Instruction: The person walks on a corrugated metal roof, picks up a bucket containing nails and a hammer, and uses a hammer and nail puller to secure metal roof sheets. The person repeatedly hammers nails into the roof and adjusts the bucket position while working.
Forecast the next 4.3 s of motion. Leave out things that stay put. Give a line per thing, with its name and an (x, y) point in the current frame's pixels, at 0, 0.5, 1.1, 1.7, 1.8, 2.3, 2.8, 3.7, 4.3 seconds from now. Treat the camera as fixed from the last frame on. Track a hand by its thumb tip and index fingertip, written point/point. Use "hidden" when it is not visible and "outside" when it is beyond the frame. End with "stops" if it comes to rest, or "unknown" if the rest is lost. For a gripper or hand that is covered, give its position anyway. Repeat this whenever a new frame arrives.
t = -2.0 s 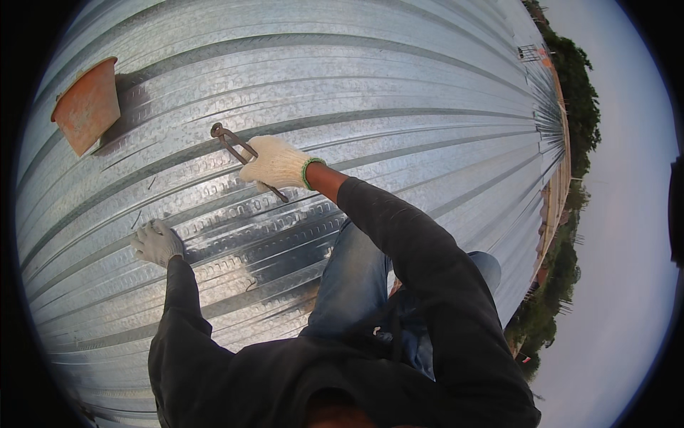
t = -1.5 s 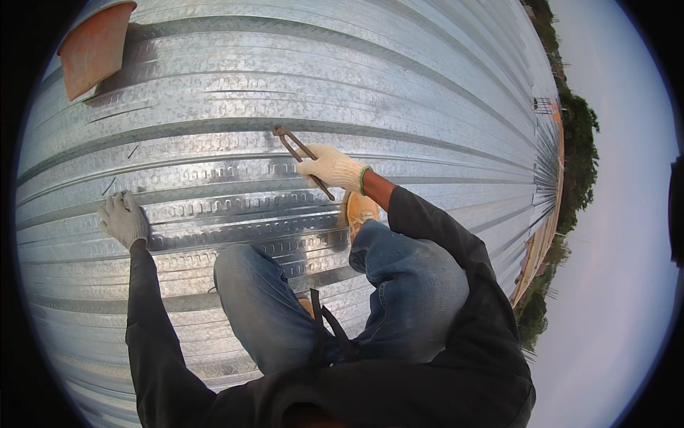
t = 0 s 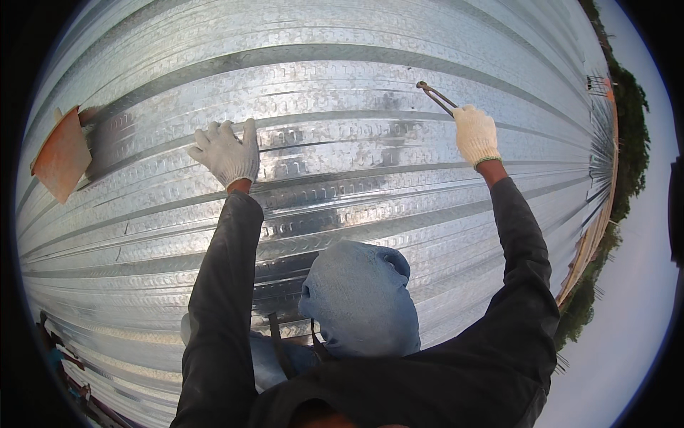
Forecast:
metal pincers (nail puller): (440, 101) (441, 72) (440, 68) (427, 67) (426, 67) (436, 75) (441, 83) (445, 83) (448, 85)
right hand: (459, 122)/(458, 117) (452, 80)/(453, 77) (460, 82)/(457, 78) (449, 74)/(447, 71) (446, 68)/(446, 67) (448, 79)/(460, 78) (448, 94)/(459, 96) (441, 89)/(449, 96) (457, 95)/(463, 100)

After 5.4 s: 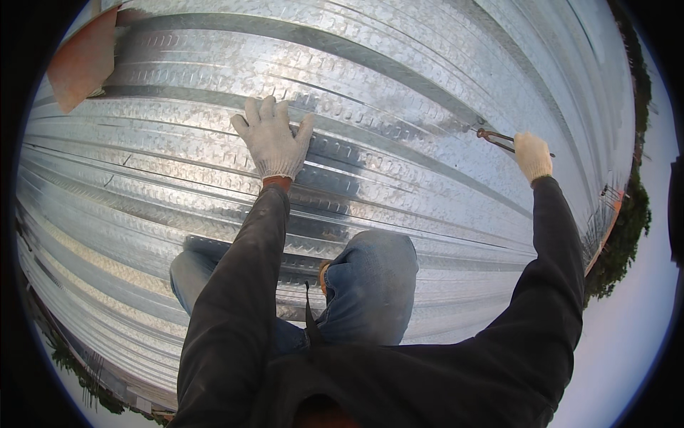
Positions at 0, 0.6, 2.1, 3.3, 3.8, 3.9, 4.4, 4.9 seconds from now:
metal pincers (nail puller): (507, 142) (524, 133) (260, 79) (457, 167) (384, 117) (357, 111) (343, 110) (358, 112)
left hand: (305, 117)/(283, 106) (306, 118)/(284, 106) (316, 113)/(295, 108) (300, 114)/(280, 104) (299, 114)/(281, 106) (299, 115)/(282, 107) (297, 115)/(280, 107) (282, 88)/(269, 63)
right hand: (514, 146)/(517, 148) (539, 136)/(540, 137) (283, 106)/(279, 94) (446, 188)/(442, 185) (375, 150)/(379, 145) (356, 144)/(361, 140) (345, 146)/(351, 141) (356, 144)/(360, 140)

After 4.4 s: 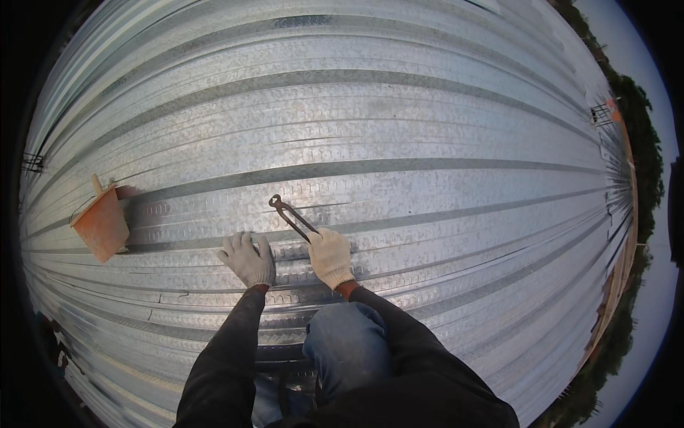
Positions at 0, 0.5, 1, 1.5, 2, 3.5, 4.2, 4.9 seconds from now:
metal pincers (nail puller): (294, 219) (303, 215) (309, 213) (312, 206) (316, 204) (324, 201) (308, 213) (317, 208)
orange bucket with nails and hammer: (102, 224) (102, 224) (107, 227) (105, 263) (146, 388) (155, 386) stops
left hand: (261, 237)/(250, 236) (243, 222)/(228, 208) (101, 225)/(93, 219) (115, 278)/(113, 281) (159, 377)/(159, 383) (154, 314)/(154, 315) (161, 296)/(160, 292) (171, 293)/(167, 289)
right hand: (309, 245)/(311, 239) (314, 240)/(316, 236) (319, 236)/(323, 234) (321, 230)/(328, 223) (322, 226)/(330, 216) (329, 227)/(338, 216) (319, 236)/(322, 231) (323, 233)/(327, 226)

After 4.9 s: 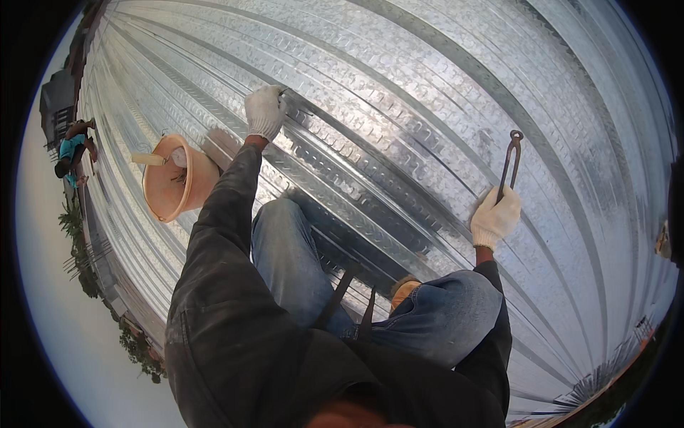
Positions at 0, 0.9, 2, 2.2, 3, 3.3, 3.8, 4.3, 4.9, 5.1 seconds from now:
metal pincers (nail puller): (510, 166) (499, 159) (509, 163) (513, 159) (516, 158) (515, 158) (516, 161) (509, 163) (496, 154) (495, 152)
left hand: (281, 98)/(279, 91) (301, 118)/(301, 113) (313, 124)/(311, 123) (326, 118)/(323, 119) (331, 115)/(328, 118) (333, 118)/(328, 118) (242, 109)/(241, 109) (248, 129)/(243, 118) (294, 118)/(297, 110) (287, 121)/(292, 114)
right hand: (494, 189)/(501, 186) (488, 185)/(494, 184) (497, 185)/(504, 184) (502, 180)/(510, 179) (504, 179)/(514, 178) (505, 179)/(515, 178) (502, 182)/(511, 181) (495, 186)/(502, 185) (487, 184)/(491, 182) (484, 184)/(488, 182)

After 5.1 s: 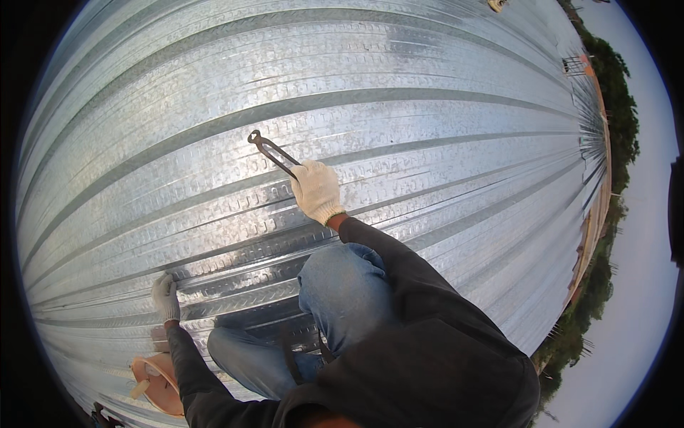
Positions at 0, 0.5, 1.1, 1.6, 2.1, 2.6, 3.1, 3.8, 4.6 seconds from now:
metal pincers (nail puller): (275, 154) (279, 154) (289, 147) (287, 146) (287, 146) (273, 151) (269, 151) (391, 126) (406, 114)
left hand: (173, 284)/(170, 277) (171, 278)/(170, 273) (182, 278)/(179, 275) (177, 270)/(175, 272) (127, 326)/(126, 327) (146, 385)/(145, 392) (185, 227)/(170, 216) (252, 173)/(247, 178) (253, 174)/(249, 177)
right hand: (293, 180)/(295, 174) (296, 177)/(298, 172) (300, 171)/(304, 164) (300, 172)/(302, 164) (298, 172)/(301, 164) (291, 177)/(294, 171) (287, 177)/(290, 172) (389, 153)/(393, 148) (406, 137)/(411, 134)

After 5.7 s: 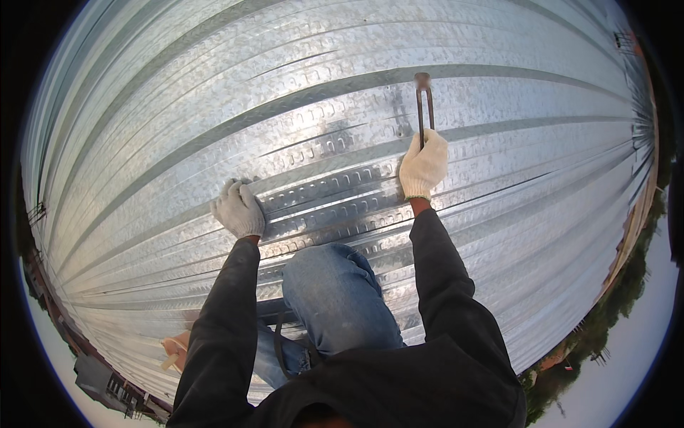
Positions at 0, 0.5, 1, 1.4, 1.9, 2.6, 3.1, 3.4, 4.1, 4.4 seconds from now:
metal pincers (nail puller): (425, 108) (426, 108) (421, 112) (424, 129) (351, 148) (353, 129) (342, 128) (350, 129) (340, 145) (346, 144)
left hand: (243, 186)/(242, 184) (244, 186)/(243, 183) (249, 182)/(247, 179) (251, 182)/(248, 180) (254, 184)/(250, 181) (274, 191)/(257, 183) (226, 322)/(222, 321) (229, 328)/(227, 327) (178, 248)/(177, 246) (162, 227)/(157, 242)
right hand: (418, 136)/(424, 132) (418, 135)/(425, 132) (441, 142)/(444, 135) (453, 149)/(452, 144) (364, 176)/(365, 169) (363, 155)/(368, 146) (336, 149)/(340, 140) (348, 162)/(355, 157) (340, 176)/(347, 176) (344, 174)/(351, 172)

